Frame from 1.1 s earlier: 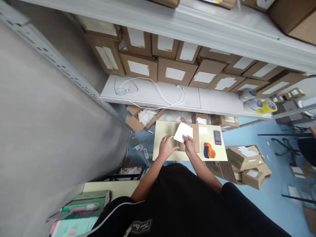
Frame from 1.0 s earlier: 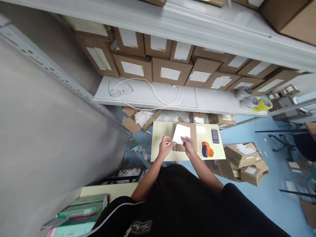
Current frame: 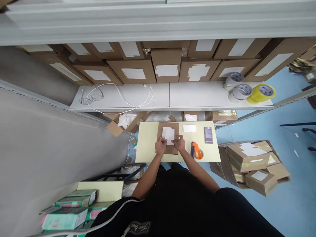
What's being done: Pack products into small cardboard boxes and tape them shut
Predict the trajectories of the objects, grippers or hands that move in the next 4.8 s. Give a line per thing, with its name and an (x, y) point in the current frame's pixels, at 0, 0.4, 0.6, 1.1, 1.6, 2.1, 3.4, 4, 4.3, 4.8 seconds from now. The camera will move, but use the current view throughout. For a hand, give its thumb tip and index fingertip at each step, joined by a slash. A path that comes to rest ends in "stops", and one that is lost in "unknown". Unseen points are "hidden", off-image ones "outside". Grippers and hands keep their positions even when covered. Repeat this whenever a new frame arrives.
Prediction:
white shipping label: (169, 136) (174, 144) (174, 145) (174, 144) (173, 146) (153, 143) hidden hidden hidden hidden
small taped cardboard box: (168, 137) (168, 137) (168, 137) (168, 137) (168, 138) (157, 136) (221, 150) (275, 170) (291, 171) (292, 170)
left hand: (166, 141)/(165, 142) (169, 148)/(168, 150) (170, 148)/(169, 150) (170, 149)/(168, 147) (172, 150)/(173, 141) (152, 145)/(151, 137) (206, 163)/(208, 150) (285, 176)/(280, 166) (315, 176)/(309, 167) (311, 166)/(310, 158)
right hand: (173, 141)/(176, 138) (176, 149)/(180, 147) (176, 149)/(180, 147) (174, 149)/(180, 148) (173, 153)/(175, 149) (160, 155)/(162, 149) (221, 180)/(224, 178) (296, 198)/(294, 197) outside outside

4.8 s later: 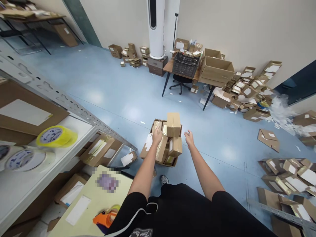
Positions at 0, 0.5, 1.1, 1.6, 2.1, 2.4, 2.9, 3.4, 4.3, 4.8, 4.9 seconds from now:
orange tape dispenser: (107, 219) (107, 219) (107, 219) (111, 220) outside outside outside outside outside outside outside
left hand: (161, 131)/(160, 125) (144, 143)/(143, 136) (82, 234)/(77, 222) outside outside outside unknown
right hand: (184, 132)/(186, 129) (155, 139)/(156, 132) (92, 216)/(96, 199) (106, 236)/(111, 229) unknown

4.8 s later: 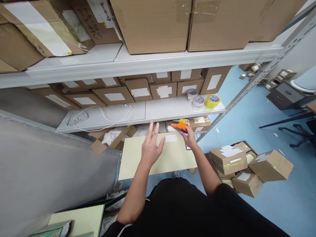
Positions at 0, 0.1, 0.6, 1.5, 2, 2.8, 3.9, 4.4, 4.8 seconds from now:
orange tape dispenser: (181, 126) (179, 119) (177, 108) hidden hidden hidden (179, 109) stops
green and white product box: hidden hidden hidden outside outside outside (142, 157) (145, 154) (144, 150)
left hand: (164, 139)/(159, 124) (161, 138)/(154, 123) (151, 143)/(146, 132) outside outside outside (143, 162)/(142, 158) (144, 156)/(144, 151) (140, 146)/(134, 141)
right hand: (180, 131)/(181, 127) (180, 125)/(181, 120) (178, 113)/(178, 106) (66, 223)/(65, 212) outside outside (142, 159)/(146, 159) (146, 154)/(147, 151) (145, 150)/(147, 148)

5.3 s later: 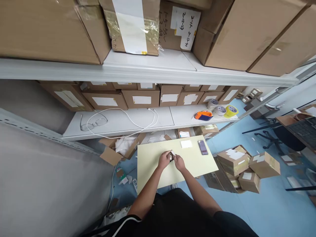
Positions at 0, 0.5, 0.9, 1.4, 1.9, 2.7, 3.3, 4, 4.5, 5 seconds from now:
green and white product box: (170, 157) (171, 157) (170, 157) (171, 157) (170, 158) (171, 159) (177, 161) stops
mint green tumbler: (170, 157) (170, 157) (170, 157) (170, 156) (170, 157) (175, 154) (189, 147) (195, 143) (199, 141) (192, 144)
left hand: (170, 156)/(172, 151) (172, 164)/(170, 151) (171, 162)/(170, 152) (171, 162)/(170, 152) (172, 162)/(170, 152) (174, 163)/(170, 153) (177, 152)/(174, 142) (200, 142)/(177, 125) (204, 142)/(179, 124) (197, 142)/(172, 125)
right hand: (175, 156)/(173, 158) (178, 159)/(177, 155) (173, 158)/(172, 154) (171, 159)/(171, 153) (171, 159)/(172, 153) (174, 153)/(177, 148) (187, 139)/(190, 136) (196, 159)/(196, 132) (198, 157)/(201, 131) (191, 160)/(194, 133)

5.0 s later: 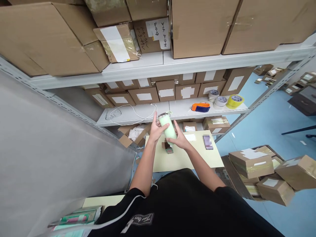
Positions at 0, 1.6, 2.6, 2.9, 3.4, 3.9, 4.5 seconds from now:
green and white product box: (168, 147) (167, 146) (166, 146) (167, 146) (167, 146) (152, 139) (152, 139)
mint green tumbler: (167, 126) (165, 142) hidden hidden hidden hidden hidden
left hand: (169, 124)/(155, 112) (167, 145)/(165, 138) (166, 148)/(166, 143) (166, 149)/(166, 145) (166, 147)/(163, 141) (150, 139)/(148, 136) (162, 138)/(164, 137)

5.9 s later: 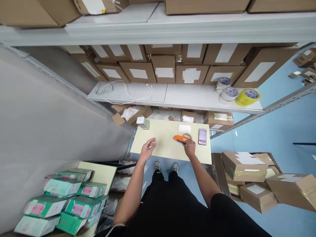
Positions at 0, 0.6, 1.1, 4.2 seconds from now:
orange tape dispenser: (183, 139) (188, 153) (178, 181) hidden
left hand: (156, 143)/(155, 139) (142, 161)/(143, 155) (101, 221)/(104, 204) outside
right hand: (183, 143)/(183, 143) (189, 156)/(188, 151) (144, 179)/(145, 166) outside

